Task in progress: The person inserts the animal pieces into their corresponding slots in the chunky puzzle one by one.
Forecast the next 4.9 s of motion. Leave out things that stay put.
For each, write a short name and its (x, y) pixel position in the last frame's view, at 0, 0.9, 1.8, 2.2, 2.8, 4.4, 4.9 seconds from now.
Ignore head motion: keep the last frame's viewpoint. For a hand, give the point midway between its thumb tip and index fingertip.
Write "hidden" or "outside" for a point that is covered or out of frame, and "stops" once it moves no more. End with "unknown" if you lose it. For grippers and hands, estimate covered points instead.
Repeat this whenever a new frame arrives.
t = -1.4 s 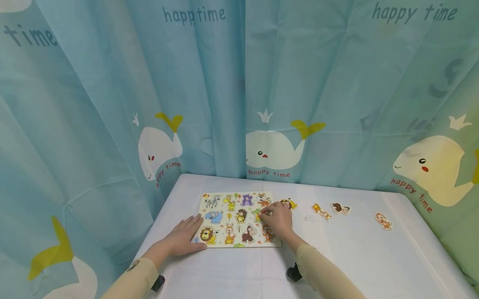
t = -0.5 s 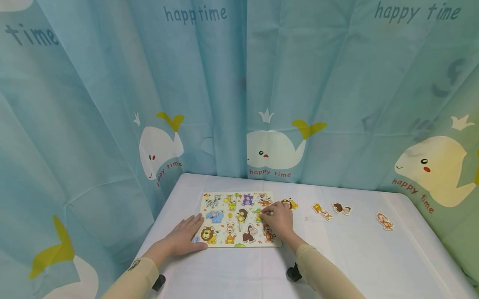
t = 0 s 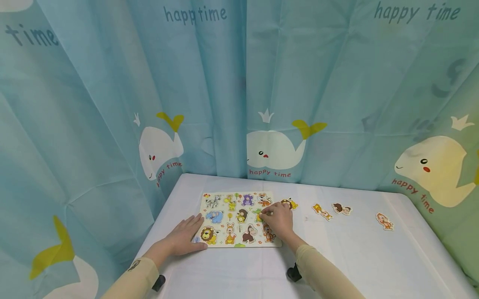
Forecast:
right hand: (261, 217) (261, 217) (264, 215) (279, 208) (293, 205) stops

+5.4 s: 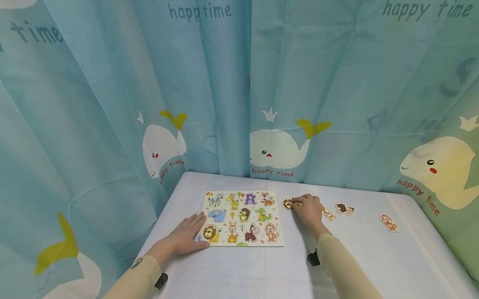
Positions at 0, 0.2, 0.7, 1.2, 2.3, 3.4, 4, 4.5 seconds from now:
yellow lion puzzle piece: (291, 204) (291, 204) (291, 204) (291, 204) (291, 204) (272, 201) (257, 206) (245, 213)
right hand: (292, 205) (292, 205) (292, 205) (293, 206) (293, 206) (273, 202) (257, 207) (245, 212)

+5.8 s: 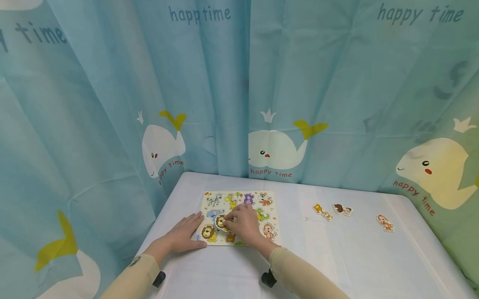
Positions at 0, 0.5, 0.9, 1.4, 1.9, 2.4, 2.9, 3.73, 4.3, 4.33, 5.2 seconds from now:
yellow lion puzzle piece: (222, 222) (217, 226) (214, 228) (210, 231) stops
right hand: (223, 223) (218, 226) (214, 227) (211, 231) (209, 233) (208, 233) (208, 233) (208, 233) (208, 233) (208, 233) (245, 208)

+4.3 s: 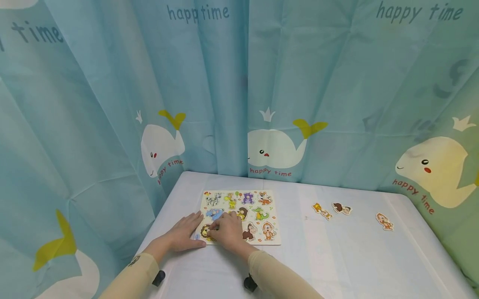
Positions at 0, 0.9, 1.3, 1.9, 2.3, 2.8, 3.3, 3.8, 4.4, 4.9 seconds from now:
orange kangaroo puzzle piece: (322, 210) (322, 210) (322, 210) (322, 210) (320, 209) (320, 209) (320, 209) (314, 209) (309, 212) (309, 212)
right hand: (208, 233) (244, 207) (273, 204) (315, 207) (324, 210) (325, 212) (325, 214) (318, 210) (309, 213) (310, 214)

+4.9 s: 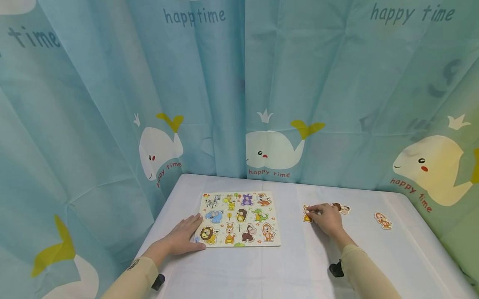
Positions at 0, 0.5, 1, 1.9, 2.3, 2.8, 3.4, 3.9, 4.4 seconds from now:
orange kangaroo puzzle piece: (308, 213) (308, 213) (308, 213) (308, 213) (307, 214) (301, 208) (276, 209) (260, 213) (249, 219)
right hand: (309, 214) (309, 215) (309, 215) (309, 215) (309, 214) (303, 208) (277, 209) (259, 214) (248, 219)

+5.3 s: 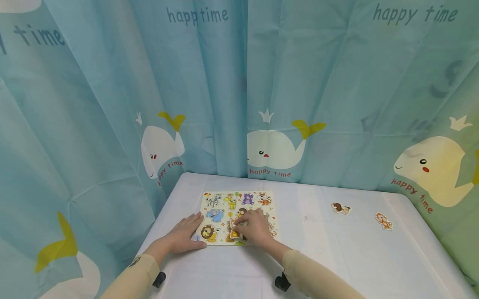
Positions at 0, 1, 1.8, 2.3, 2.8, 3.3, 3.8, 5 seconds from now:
right hand: (233, 229) (230, 232) (229, 232) (229, 233) (229, 233) (229, 233) (229, 233) (256, 210)

